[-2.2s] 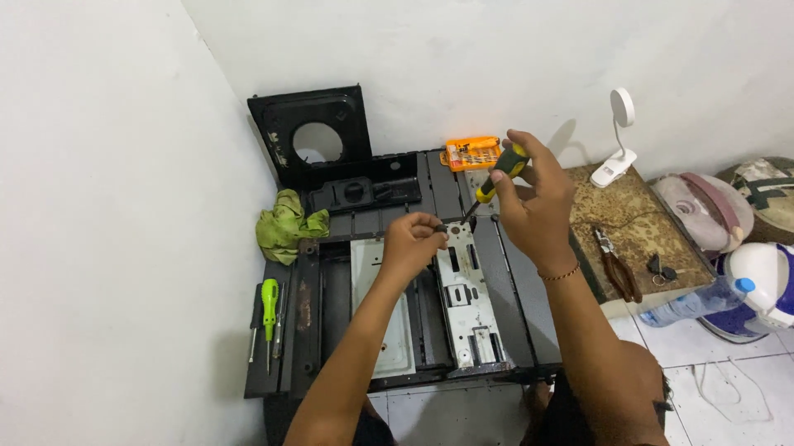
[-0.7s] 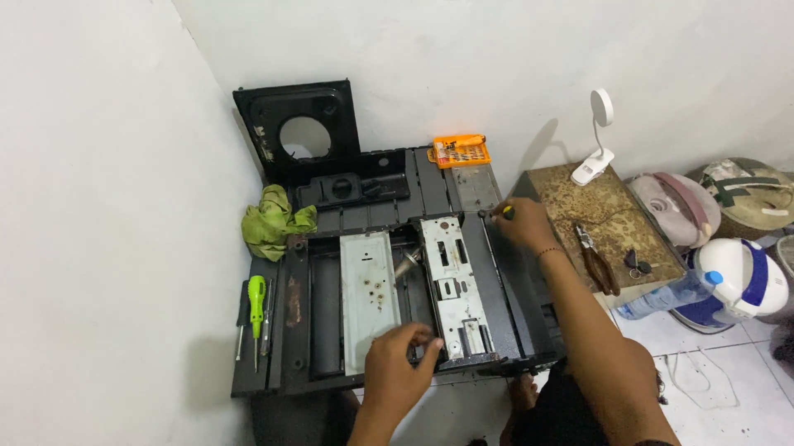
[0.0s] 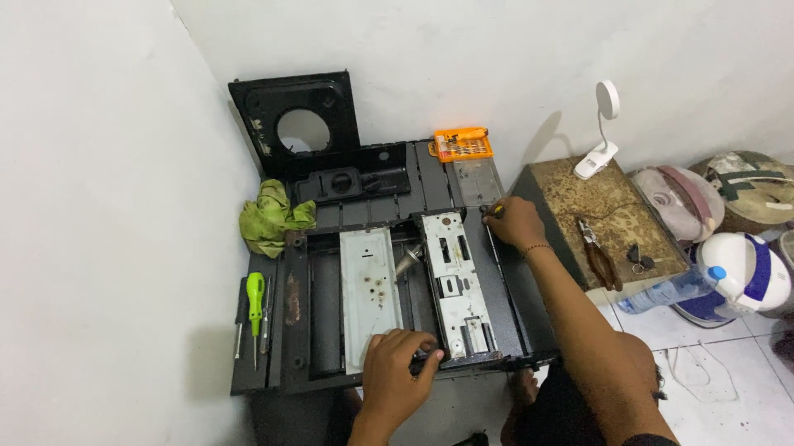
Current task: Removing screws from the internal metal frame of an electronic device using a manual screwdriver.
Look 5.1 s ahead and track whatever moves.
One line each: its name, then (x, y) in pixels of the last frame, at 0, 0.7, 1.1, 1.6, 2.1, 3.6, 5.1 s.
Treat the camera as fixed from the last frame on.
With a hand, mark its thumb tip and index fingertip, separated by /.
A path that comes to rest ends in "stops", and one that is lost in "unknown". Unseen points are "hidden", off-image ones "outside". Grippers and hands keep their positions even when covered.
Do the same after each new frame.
yellow and black screwdriver: (498, 211) (520, 195) (535, 207) (504, 222) (497, 220) (287, 347) (279, 359)
left hand: (436, 355)/(434, 346) (446, 373)/(437, 372) (450, 372)/(441, 373) (429, 370)/(416, 338) (305, 336)/(298, 311) (326, 360)/(318, 342) (332, 356)/(322, 339)
right hand: (488, 222)/(493, 215) (503, 205)/(510, 202) (522, 205)/(524, 192) (487, 227)/(488, 201) (486, 215)/(492, 186) (267, 359)/(268, 325) (257, 366)/(273, 339)

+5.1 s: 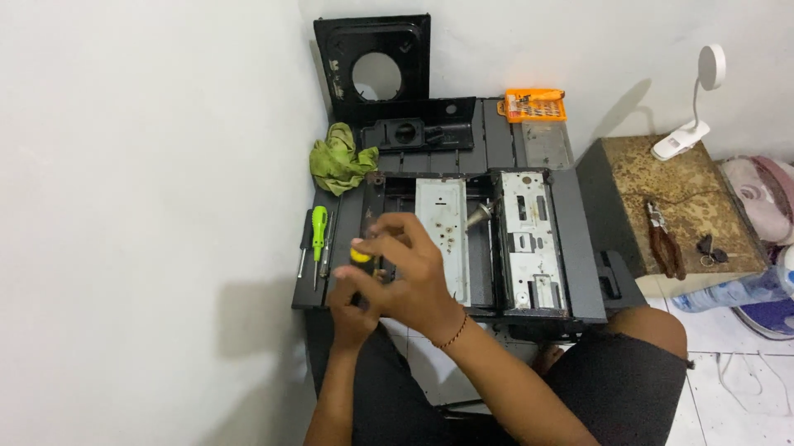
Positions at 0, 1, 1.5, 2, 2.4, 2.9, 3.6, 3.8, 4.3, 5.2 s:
yellow and black screwdriver: (361, 260) (367, 248) (368, 252) (363, 247) (361, 250) (370, 250) (360, 244) (360, 253) (368, 250) (371, 258)
right hand: (342, 263)/(358, 242) (355, 253)/(358, 232) (350, 259)/(364, 236) (355, 254)/(353, 230) (356, 251)/(347, 233) (357, 253)/(367, 233) (354, 252)/(352, 223) (349, 258)/(352, 231) (364, 253)/(355, 228) (357, 259)/(357, 228)

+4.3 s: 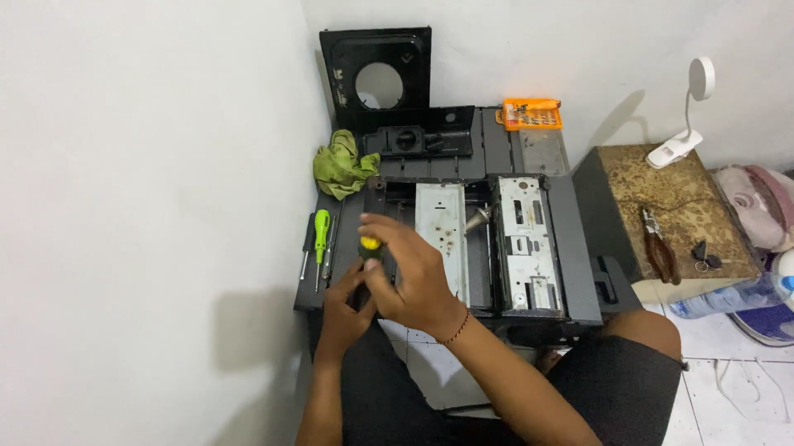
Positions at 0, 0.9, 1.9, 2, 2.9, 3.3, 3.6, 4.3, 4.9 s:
yellow and black screwdriver: (370, 249) (373, 257) (359, 257) (362, 255) (507, 213) (500, 236) (453, 249) (423, 257) (416, 276)
small black rubber foot with screw: hidden hidden hidden hidden (431, 264) (438, 269) (458, 289) (457, 281) (564, 180)
left hand: (382, 291)/(378, 274) (381, 293)/(377, 271) (376, 289)/(368, 269) (374, 286)/(365, 268) (440, 272)/(438, 255) (446, 276)/(442, 253) (465, 304)/(467, 286) (454, 295)/(452, 273) (451, 311)/(444, 303)
right hand: (366, 252)/(357, 228) (359, 258)/(359, 228) (348, 260)/(348, 231) (350, 257)/(350, 228) (515, 210)/(545, 169) (496, 219)/(503, 188) (449, 257)/(448, 225) (460, 296)/(462, 282) (568, 183)/(567, 178)

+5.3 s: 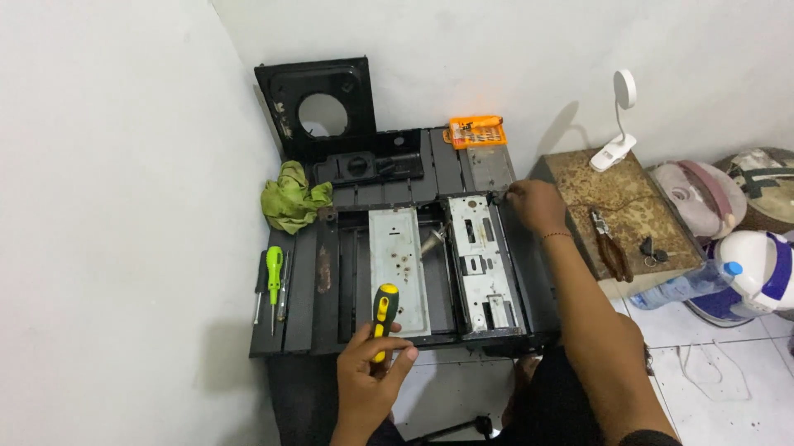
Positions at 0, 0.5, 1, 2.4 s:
yellow and black screwdriver: (383, 317) (395, 324) (395, 319) (333, 173)
left hand: (416, 355)/(412, 351) (427, 363)/(420, 358) (411, 369)/(398, 370) (343, 223)/(335, 217)
right hand: (513, 197)/(512, 193) (510, 196)/(510, 192) (514, 187)/(518, 180) (326, 171)/(333, 132)

